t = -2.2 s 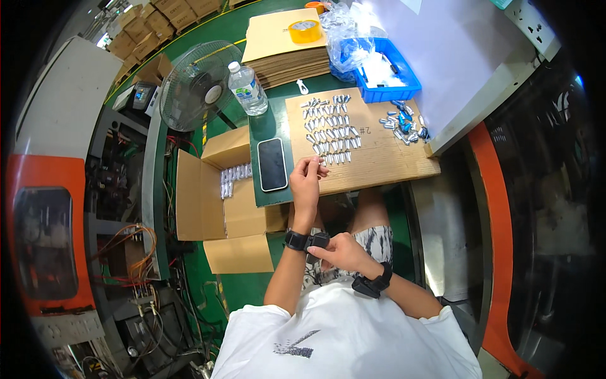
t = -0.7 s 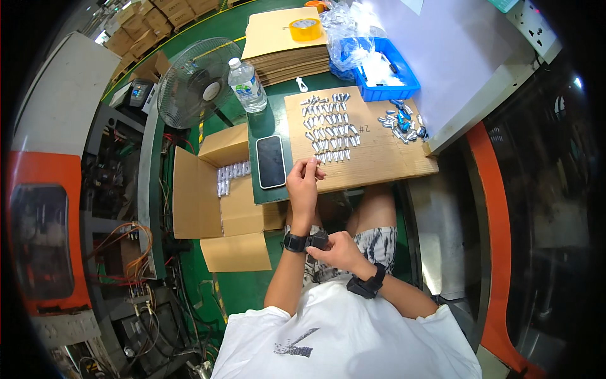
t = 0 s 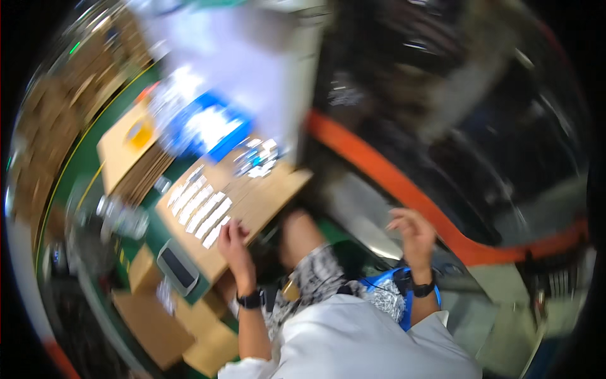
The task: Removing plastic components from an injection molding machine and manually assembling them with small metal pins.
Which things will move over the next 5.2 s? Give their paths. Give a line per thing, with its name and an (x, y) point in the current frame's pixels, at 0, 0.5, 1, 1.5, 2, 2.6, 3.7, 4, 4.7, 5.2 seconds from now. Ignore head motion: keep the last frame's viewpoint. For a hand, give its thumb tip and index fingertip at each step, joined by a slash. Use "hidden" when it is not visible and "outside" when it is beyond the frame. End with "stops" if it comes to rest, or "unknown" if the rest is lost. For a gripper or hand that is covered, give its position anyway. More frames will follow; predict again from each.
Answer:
orange sliding machine door with window: (445, 133) (467, 129) (447, 111) (397, 38) outside outside outside outside (384, 67) (384, 67)
white plastic handle half: hidden hidden hidden hidden hidden hidden (511, 90) (516, 101) (294, 215) (245, 227)
white plastic handle half: hidden hidden hidden hidden hidden hidden (512, 84) (517, 93) (296, 158) (251, 205)
white plastic runner sprue: hidden hidden hidden hidden hidden hidden hidden (504, 98) (278, 184) (262, 224)
left hand: (233, 221)/(241, 222) (316, 220)/(319, 223) (347, 219)/(348, 220) (426, 156)/(426, 144) (403, 40)/(406, 59) (397, 40)/(393, 54) (402, 54)/(389, 57) (406, 51)/(401, 57) (280, 217)/(253, 198) (259, 242)/(256, 235)
right hand: (400, 221)/(394, 213) (569, 268)/(568, 256) (560, 239)/(551, 240) (476, 156)/(480, 139) (499, 96)/(491, 91) (491, 77)/(494, 77) (505, 93)/(504, 90) (506, 103)/(507, 96) (286, 212)/(277, 189) (273, 239)/(267, 230)

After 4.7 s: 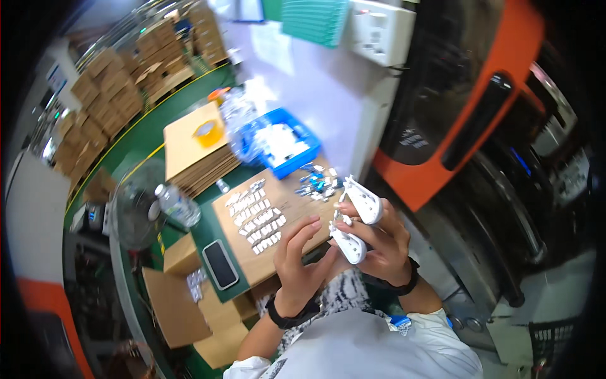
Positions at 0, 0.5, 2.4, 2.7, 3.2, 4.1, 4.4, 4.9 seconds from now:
white plastic handle half: (348, 244) (298, 244) (292, 240) stops
white plastic handle half: (364, 201) (318, 227) (319, 241) (318, 234) (311, 231) stops
white plastic runner sprue: (341, 216) (313, 245) (425, 311) hidden hidden hidden hidden hidden
small silver metal insert: hidden (276, 235) (276, 235) (276, 235) (276, 235) hidden hidden (299, 251)
small silver metal insert: hidden (272, 238) (272, 238) (272, 238) (272, 238) hidden hidden (297, 259)
left hand: (334, 243)/(316, 223) (306, 260)/(305, 253) (309, 252)/(315, 252) (312, 247)/(316, 245) (312, 255)/(319, 249) (257, 305)/(265, 302) (258, 304)/(266, 300) (294, 267)/(291, 251)
right hand: (342, 241)/(341, 221) (321, 260)/(318, 252) (427, 300)/(426, 300) (427, 332)/(430, 332) (372, 258)/(371, 253) (282, 240)/(282, 238) (284, 239)/(284, 238) (307, 256)/(304, 251)

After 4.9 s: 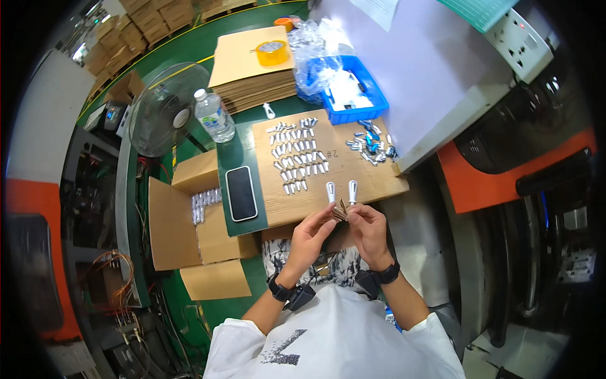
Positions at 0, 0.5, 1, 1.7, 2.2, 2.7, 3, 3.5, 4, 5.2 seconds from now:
small silver metal insert: (343, 208) (358, 213) (340, 230) (361, 228) (577, 234) (581, 207) (578, 198) hidden hidden hidden
small silver metal insert: (338, 215) (353, 229) (321, 187) (364, 193) (535, 221) hidden hidden hidden (551, 202) (577, 208)
left hand: (331, 223)/(332, 205) (349, 233)/(342, 222) (306, 193)/(319, 188) (358, 195)/(355, 187) (539, 232)/(559, 223) (558, 202)/(570, 205) (553, 203)/(569, 203) (554, 209)/(570, 212) (557, 210)/(571, 207) (576, 195)/(590, 184)
right hand: (349, 216)/(348, 210) (369, 220)/(365, 221) (349, 227)/(342, 227) (373, 234)/(375, 229) (575, 238)/(574, 234) (579, 202)/(576, 201) (578, 201)/(577, 196) (571, 206)/(575, 197) (577, 215)/(577, 208) (577, 218)/(577, 215)

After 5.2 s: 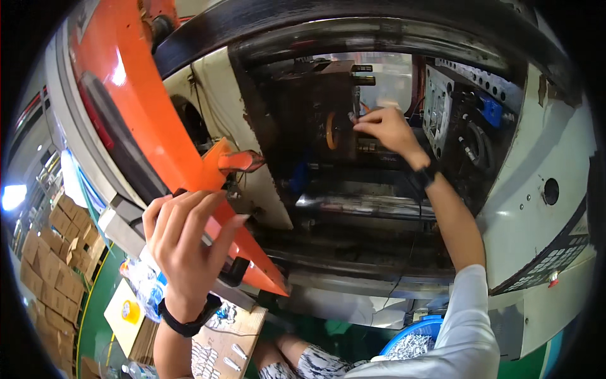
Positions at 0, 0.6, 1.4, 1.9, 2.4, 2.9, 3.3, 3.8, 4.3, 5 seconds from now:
orange sliding machine door with window: (128, 142) (128, 142) (128, 142) (130, 142) (203, 192) (337, 230) stops
small silver metal insert: (353, 118) (357, 93) hidden hidden hidden hidden hidden hidden hidden hidden
left hand: (236, 217)/(216, 195) (222, 212)/(211, 209) (221, 214)/(209, 210) (214, 223)/(192, 197) (283, 304)/(219, 237) outside/(248, 371) outside (261, 375)/(256, 366) outside/(231, 378) (245, 363)/(243, 361)
right hand: (358, 127)/(359, 123) (357, 95)/(359, 97) (363, 112)/(355, 100) (369, 98)/(365, 96) (455, 186)/(456, 183) (166, 369)/(158, 375) (151, 369)/(145, 370) (267, 299)/(256, 308) (270, 319)/(262, 322) (238, 321)/(241, 320)

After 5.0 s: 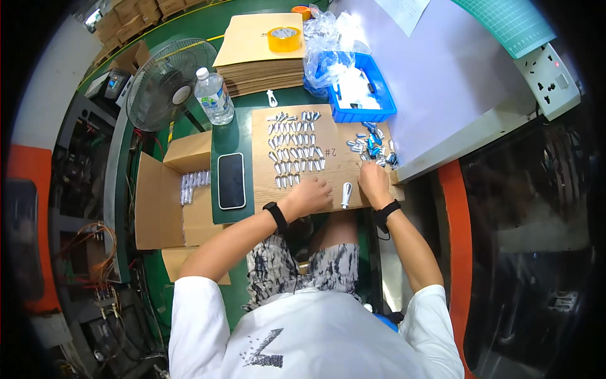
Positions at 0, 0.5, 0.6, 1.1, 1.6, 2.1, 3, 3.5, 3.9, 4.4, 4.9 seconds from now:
white plastic handle half: (331, 207) (335, 217) (334, 237) (323, 275) (316, 272) (314, 267) (316, 277) (315, 274) stops
thin metal trimming knife: hidden (387, 187) (388, 195) (363, 217) (346, 221) (341, 220) (364, 236) (365, 234) (365, 234) (358, 237) (365, 228)
left hand: (322, 203)/(323, 199) (334, 225)/(340, 211) (333, 235)/(340, 216) (324, 254)/(337, 252) (319, 249)/(333, 251) (314, 242)/(329, 246) (314, 249)/(336, 245) (315, 246)/(335, 244) unknown
right hand: (364, 170)/(365, 171) (383, 192)/(383, 188) (388, 200)/(386, 192) (366, 218)/(364, 214) (352, 218)/(350, 217) (338, 232)/(338, 224) (342, 249)/(350, 238) (342, 247)/(351, 236) (341, 249)/(350, 237) (341, 247)/(349, 239) (346, 241)/(356, 233)

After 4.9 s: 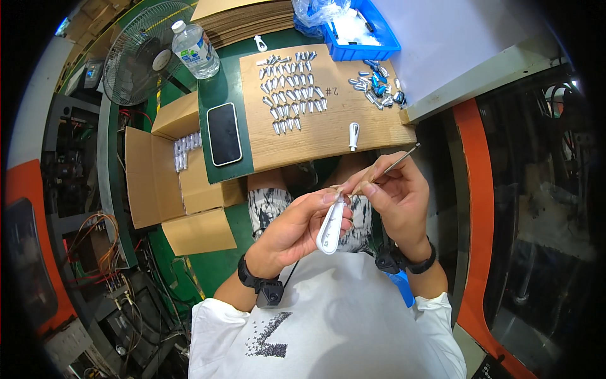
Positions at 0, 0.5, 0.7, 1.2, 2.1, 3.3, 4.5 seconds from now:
white plastic handle half: (330, 226) (275, 197) (262, 198) (292, 184) (307, 187) (274, 186) (302, 170)
white plastic handle half: (354, 135) (354, 135) (346, 137) (315, 150) (300, 195) (258, 168) (276, 171)
thin metal trimming knife: (386, 170) (372, 121) hidden hidden hidden hidden hidden
small clear plastic bag: hidden hidden hidden hidden hidden (372, 47) (359, 78)
left hand: (328, 194)/(344, 197) (263, 186)/(265, 177) (251, 186)/(254, 177) (288, 178)/(284, 166) (305, 184)/(300, 168) (274, 184)/(271, 173) (299, 171)/(297, 156)
right hand: (365, 186)/(376, 175) (375, 128)/(375, 122) (362, 131)/(356, 121) (332, 161)/(326, 145) (314, 206)/(310, 185) (374, 49)/(381, 45) (368, 74)/(368, 67)

